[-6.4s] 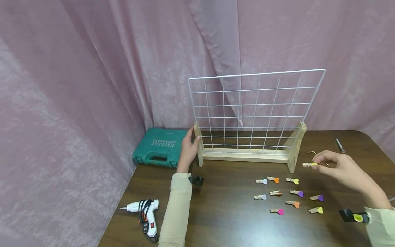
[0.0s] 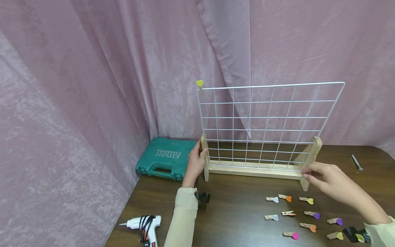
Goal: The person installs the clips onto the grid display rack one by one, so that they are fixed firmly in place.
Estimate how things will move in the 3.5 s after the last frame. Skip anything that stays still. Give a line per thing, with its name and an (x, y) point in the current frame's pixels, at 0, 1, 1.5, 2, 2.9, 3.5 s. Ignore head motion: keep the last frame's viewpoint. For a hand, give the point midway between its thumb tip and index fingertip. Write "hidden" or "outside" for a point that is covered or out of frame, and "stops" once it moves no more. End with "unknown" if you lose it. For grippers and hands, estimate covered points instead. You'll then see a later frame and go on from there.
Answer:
wooden clip with yellow heart: (307, 200) (307, 200) (305, 201) (300, 189) (283, 156) (270, 122)
right hand: (300, 176) (308, 204) (308, 202) (301, 191) (279, 155) (268, 123)

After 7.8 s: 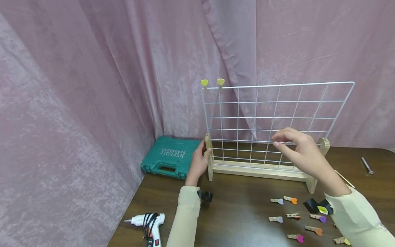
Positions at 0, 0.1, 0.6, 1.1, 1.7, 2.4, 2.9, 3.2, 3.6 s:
wooden clip with orange heart: (291, 200) (291, 200) (291, 200) (291, 200) (291, 199) (287, 188) (277, 164) (269, 152) (259, 129)
right hand: (271, 142) (274, 147) (279, 170) (288, 195) (292, 201) (287, 187) (278, 164) (272, 152) (261, 128)

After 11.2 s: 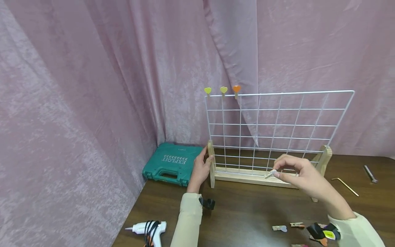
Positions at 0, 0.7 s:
wooden clip with white heart: (272, 174) (257, 130)
right hand: (272, 173) (259, 129)

